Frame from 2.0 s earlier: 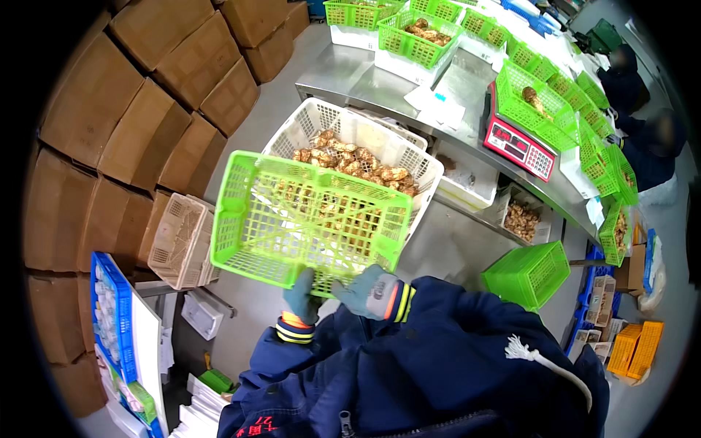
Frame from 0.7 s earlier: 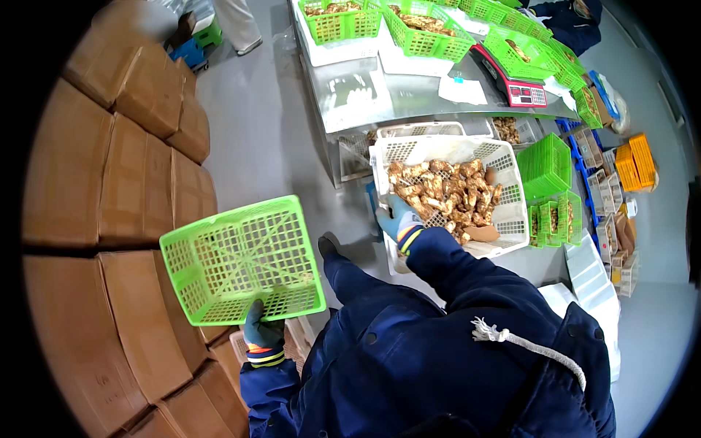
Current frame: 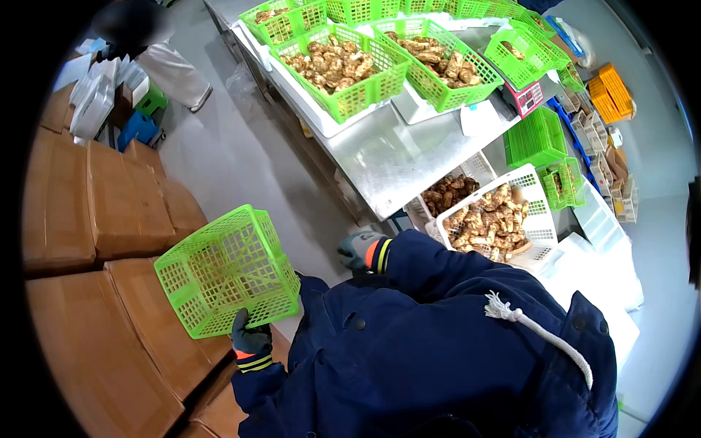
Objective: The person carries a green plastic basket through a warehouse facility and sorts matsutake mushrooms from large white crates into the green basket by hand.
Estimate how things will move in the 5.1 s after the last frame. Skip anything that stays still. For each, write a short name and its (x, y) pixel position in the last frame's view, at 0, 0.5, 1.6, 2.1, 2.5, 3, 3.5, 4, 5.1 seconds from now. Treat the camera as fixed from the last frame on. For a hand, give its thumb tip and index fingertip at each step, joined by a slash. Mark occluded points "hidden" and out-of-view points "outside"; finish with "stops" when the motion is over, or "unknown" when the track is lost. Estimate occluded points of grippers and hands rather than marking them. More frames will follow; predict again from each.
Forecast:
green plastic basket: (228, 273) (174, 172) (178, 40) outside outside (161, 5) (160, 2) (152, 9) (148, 3)
left hand: (242, 310)/(244, 301) (172, 206)/(178, 205) (163, 59)/(169, 58) (182, 7)/(182, 8) outside (158, 11)/(160, 11) (157, 7)/(157, 9) (149, 12)/(151, 13) (149, 5)/(150, 5)
right hand: (346, 260)/(348, 254) (250, 201)/(256, 195) (197, 47)/(202, 44) (209, 16)/(214, 12) outside outside outside/(201, 0) outside outside

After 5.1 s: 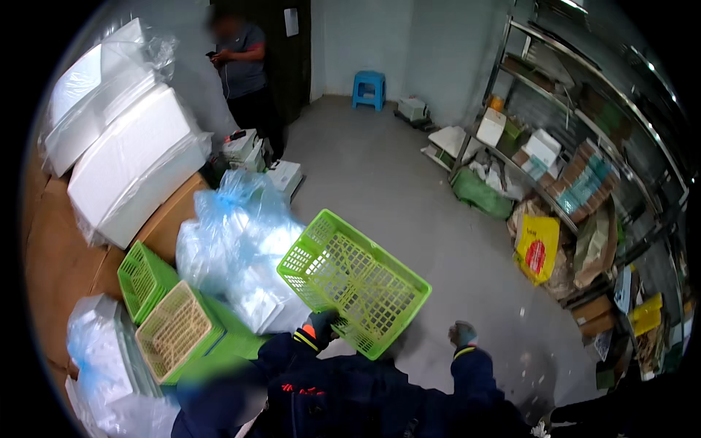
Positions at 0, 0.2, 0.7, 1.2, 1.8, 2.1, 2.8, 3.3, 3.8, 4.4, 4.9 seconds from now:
green plastic basket: (354, 283) (387, 206) (384, 148) (356, 113) (320, 84) (306, 79) (289, 73) (261, 71) (232, 89) (210, 88) (198, 87)
olive quilted curtain panel with window: (294, 55) (294, 55) (294, 55) (294, 55) (294, 55) (294, 55) (280, 38) (294, 44) (273, 55) hidden hidden
plain olive quilted curtain panel: (269, 44) (269, 44) (269, 44) (269, 44) (269, 44) (269, 44) (269, 44) (208, 73) (229, 86) hidden hidden
left hand: (332, 325)/(337, 319) (372, 235)/(373, 231) (378, 164)/(376, 165) (355, 123)/(355, 123) (319, 87)/(316, 89) (296, 83)/(292, 82) (278, 74)/(279, 73) (251, 75)/(249, 73) (228, 90)/(224, 91) (210, 90)/(208, 93) (197, 90)/(197, 93)
right hand: (453, 329)/(450, 329) (460, 341)/(460, 344) (462, 251)/(464, 252) (440, 174)/(441, 175) (376, 93)/(377, 94) (327, 73)/(326, 74) (273, 59)/(272, 61) (279, 48)/(279, 49) (279, 38)/(280, 36) (222, 76)/(220, 77) (207, 80)/(205, 81)

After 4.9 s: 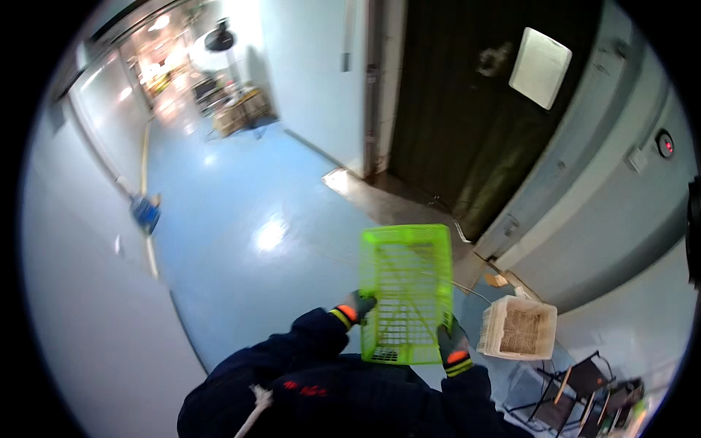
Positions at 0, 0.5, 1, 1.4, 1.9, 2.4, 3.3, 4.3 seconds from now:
green plastic basket: (406, 293) (370, 190) (443, 143) (462, 138) (451, 95) (469, 102) (421, 79) (379, 57)
torn dark curtain panel with window: (509, 115) (509, 115) (509, 115) (536, 94) (548, 143) (520, 135) hidden hidden
plain dark curtain panel: (438, 93) (438, 93) (438, 93) (452, 50) (417, 45) (413, 58) hidden hidden
left hand: (377, 303)/(375, 300) (350, 197)/(348, 199) (434, 130)/(440, 128) (458, 118)/(461, 119) (439, 89)/(437, 87) (457, 98)/(453, 98) (421, 81)/(420, 83) (384, 57)/(383, 60)
right hand: (442, 329)/(447, 315) (435, 189)/(435, 187) (487, 117)/(485, 118) (489, 108)/(487, 108) (549, 129)/(553, 132) (547, 120)/(548, 122) (483, 88)/(484, 89) (417, 54)/(416, 56)

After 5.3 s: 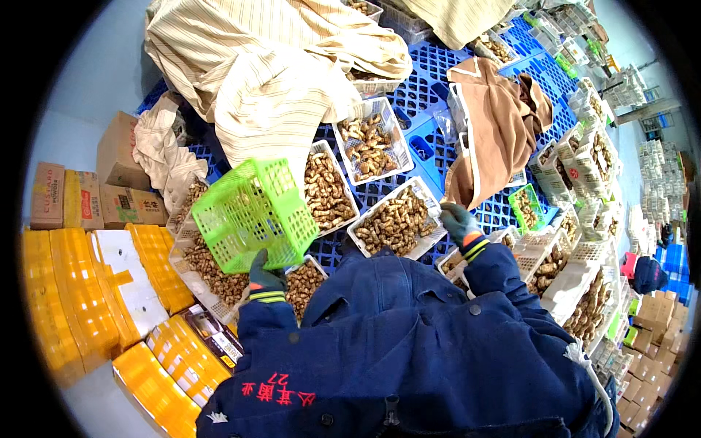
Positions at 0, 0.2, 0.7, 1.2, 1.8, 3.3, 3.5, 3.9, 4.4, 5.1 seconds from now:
green plastic basket: (254, 216) (243, 171) (279, 125) (333, 88) (350, 98) (412, 78) (411, 80) (409, 84) (400, 85) (400, 82)
cream striped cloth: (268, 71) (268, 71) (268, 71) (268, 71) (268, 71) (298, 42) (302, 57) (317, 59) stops
large thick matsutake mushroom: hidden hidden hidden hidden hidden (337, 47) (337, 47) (338, 56) (348, 46) (391, 77)
left hand: (258, 253)/(261, 249) (248, 206)/(252, 204) (282, 157)/(283, 156) (348, 105)/(347, 107) (365, 110)/(362, 112) (426, 71)/(424, 75) (428, 74)/(427, 78) (426, 80)/(426, 87) (417, 79)/(417, 86) (415, 74)/(412, 83)
right hand: (439, 216)/(438, 209) (474, 207)/(473, 204) (483, 172)/(480, 174) (516, 160)/(516, 162) (441, 45)/(442, 41) (266, 9)/(260, 10) (286, 31)/(281, 32) (344, 55)/(333, 55) (356, 46)/(356, 54) (401, 69)/(387, 74)

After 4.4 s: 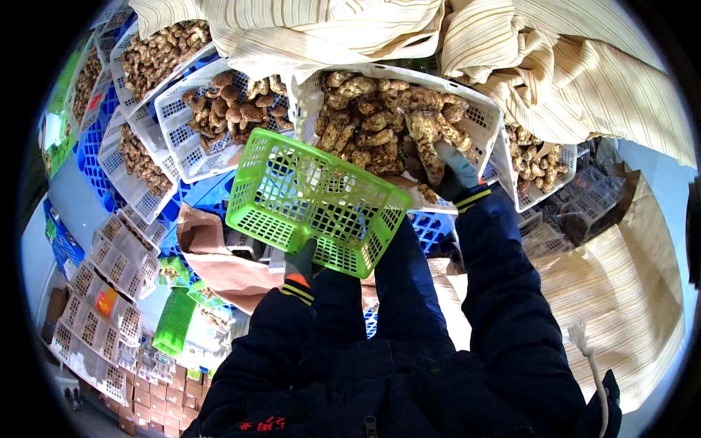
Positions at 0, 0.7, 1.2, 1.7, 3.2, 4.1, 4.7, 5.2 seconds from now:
green plastic basket: (317, 203) (313, 210) (282, 232) (282, 232) (274, 227) (275, 221) (292, 217) (303, 209)
large thick matsutake mushroom: (425, 134) (314, 202) (292, 221) (291, 231) (281, 240) (279, 237) (291, 231) (310, 198)
long matsutake mushroom: hidden hidden hidden hidden hidden (410, 172) (419, 181) (441, 176)
left hand: (310, 244)/(304, 235) (310, 248)/(304, 231) (299, 282)/(291, 262) (297, 277)/(293, 261) (292, 286)/(288, 266) (288, 268)/(291, 257) (300, 264)/(293, 245) (302, 254)/(291, 233)
right hand: (431, 150)/(415, 140) (332, 225)/(331, 193) (429, 174)/(438, 153) (414, 161)/(426, 132) (399, 180)/(419, 165) (406, 171)/(418, 156) (427, 182)/(420, 179) (456, 172)/(430, 160)

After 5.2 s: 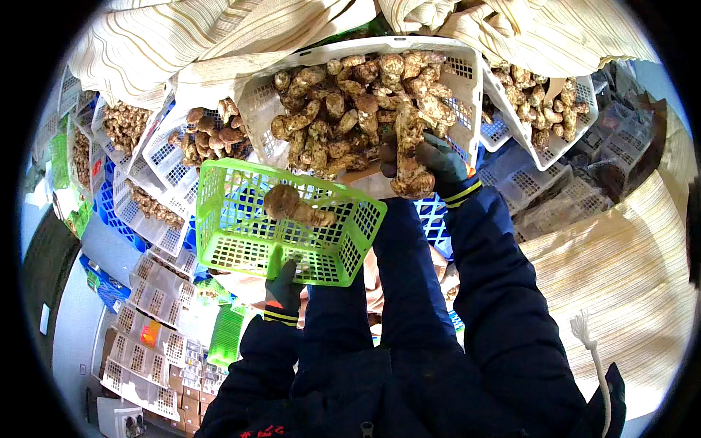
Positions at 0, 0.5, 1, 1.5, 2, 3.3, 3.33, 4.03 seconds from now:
green plastic basket: (288, 221) (297, 210) (295, 210) (283, 214) (283, 226) (277, 252) stops
large thick matsutake mushroom: (297, 207) (310, 188) (312, 199) (299, 201) (298, 214) (285, 235) stops
long matsutake mushroom: (410, 153) (318, 214) (308, 225) (298, 224) (299, 236) (292, 254) stops
left hand: (293, 267)/(283, 247) (301, 255)/(291, 235) (297, 255)/(289, 236) (288, 255)/(281, 237) (297, 269)/(283, 248) (306, 286)/(296, 271) (312, 288)/(297, 273) (291, 282)/(289, 268)
right hand: (423, 144)/(394, 138) (329, 233)/(324, 202) (376, 83)/(394, 61) (400, 171)/(388, 150) (367, 111)/(354, 100) (309, 129)/(287, 116) (308, 125)/(288, 112) (368, 117)/(372, 114)

